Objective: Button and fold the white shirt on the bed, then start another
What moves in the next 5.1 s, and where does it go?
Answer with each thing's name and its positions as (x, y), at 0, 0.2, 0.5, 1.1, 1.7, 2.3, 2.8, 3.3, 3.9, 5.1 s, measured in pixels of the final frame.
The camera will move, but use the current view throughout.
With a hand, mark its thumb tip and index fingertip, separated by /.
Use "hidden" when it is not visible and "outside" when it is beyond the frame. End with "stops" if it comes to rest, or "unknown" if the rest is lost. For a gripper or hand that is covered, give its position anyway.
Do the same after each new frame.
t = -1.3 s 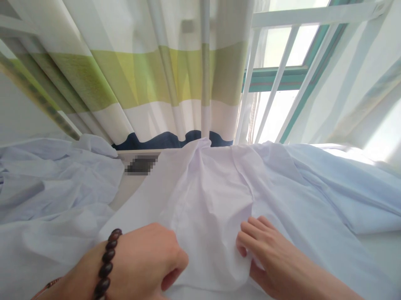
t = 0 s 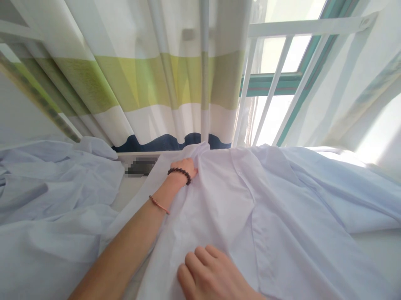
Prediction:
white long-sleeved shirt: (253, 212) (252, 213) (253, 215) (251, 216) (249, 216) (250, 217) (249, 212) (252, 214) (260, 218) (261, 219)
right hand: (172, 286)/(190, 284) (179, 274)/(190, 289) (181, 291)/(193, 291) (194, 274)/(195, 291) (221, 287)/(226, 285) (226, 288)/outside outside/(208, 282) (259, 287)/(250, 242) (275, 290)/(270, 233) (269, 275)/(264, 286)

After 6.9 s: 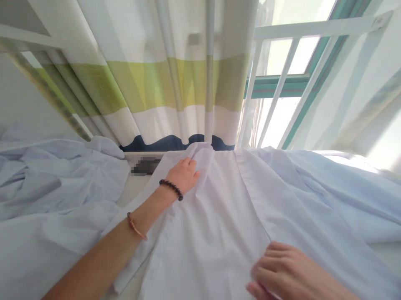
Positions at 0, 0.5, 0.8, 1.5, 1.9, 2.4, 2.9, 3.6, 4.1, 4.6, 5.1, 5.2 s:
white long-sleeved shirt: (258, 217) (255, 215) (251, 212) (252, 211) (253, 215) (255, 217) (252, 215) (254, 220) (253, 220) (252, 217) stops
left hand: (199, 169)/(195, 167) (200, 159)/(197, 156) (210, 146)/(206, 142) unknown
right hand: (245, 278)/(257, 292) (236, 294)/(224, 243) (233, 277)/(221, 245) (237, 280)/(224, 245) outside/(224, 247) (266, 235)/(275, 244) (277, 282)/(288, 279) outside outside (259, 224)/(254, 200) (280, 263)/(284, 263) outside/(295, 297)

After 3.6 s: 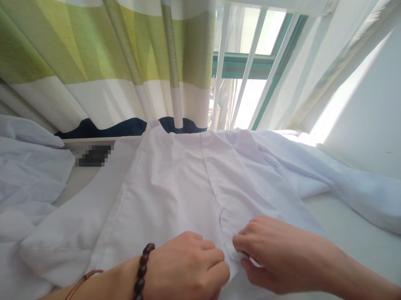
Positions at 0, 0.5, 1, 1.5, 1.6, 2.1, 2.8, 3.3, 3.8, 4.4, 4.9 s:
left hand: (217, 292)/(213, 294) (229, 293)/(223, 289) (230, 275)/(224, 267) (229, 280)/(222, 266) (228, 276)/(222, 265) (231, 268)/(230, 275) (222, 271)/(220, 271) (205, 208)/(209, 192) (197, 200)/(197, 177) (201, 172)/(198, 157) (201, 164)/(199, 150)
right hand: (250, 262)/(255, 271) (255, 283)/(257, 271) (223, 201)/(220, 180) (237, 231)/(240, 230) (239, 270)/(246, 255) (264, 252)/(274, 257) (258, 285)/(256, 284) (236, 247)/(222, 209) (236, 239)/(227, 201) (210, 184)/(212, 163) (203, 171)/(209, 152)

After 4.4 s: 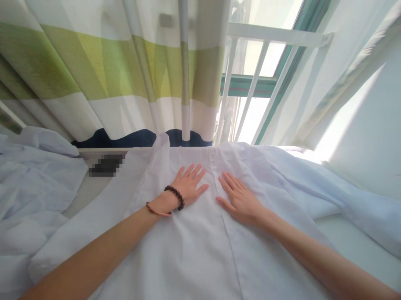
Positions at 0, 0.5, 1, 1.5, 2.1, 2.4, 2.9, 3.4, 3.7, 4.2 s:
left hand: (207, 185)/(205, 170) (208, 178)/(206, 164) (207, 184)/(204, 169) (200, 178)/(199, 166) (200, 186)/(200, 172) (174, 179)/(177, 170) (191, 197)/(190, 179) (192, 190)/(193, 175) (193, 190)/(193, 175) unknown
right hand: (217, 199)/(219, 177) (210, 185)/(216, 166) (210, 188)/(214, 172) (214, 179)/(217, 167) unknown

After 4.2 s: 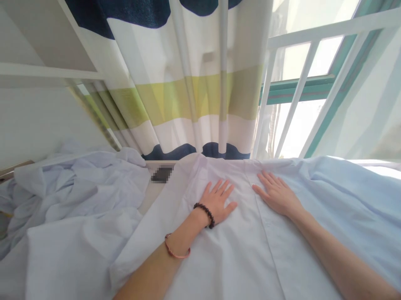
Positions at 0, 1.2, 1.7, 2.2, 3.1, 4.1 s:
white long-sleeved shirt: (263, 225) (269, 238) (272, 238) (270, 238) (271, 241) (265, 230)
right hand: (255, 187)/(259, 175) (256, 186)/(259, 176) (246, 187)/(245, 191) (229, 209)/(235, 209) (289, 154)/(279, 155) (359, 131)/(313, 134)

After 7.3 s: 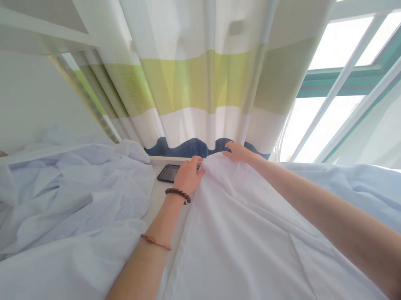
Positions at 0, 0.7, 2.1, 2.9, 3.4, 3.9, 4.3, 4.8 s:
white long-sleeved shirt: (288, 232) (310, 274) (303, 266) (311, 259) (302, 255) (314, 270) (316, 272) (319, 265)
left hand: (202, 170)/(202, 162) (195, 237)/(186, 238) (208, 176)/(206, 168) (199, 191)/(202, 194) (198, 183)/(199, 174) (198, 181)/(197, 179) (208, 189)/(217, 178) outside/(390, 280)
right hand: (223, 152)/(224, 147) outside/(247, 297) (278, 229)/(279, 231) (341, 277)/(359, 293) unknown

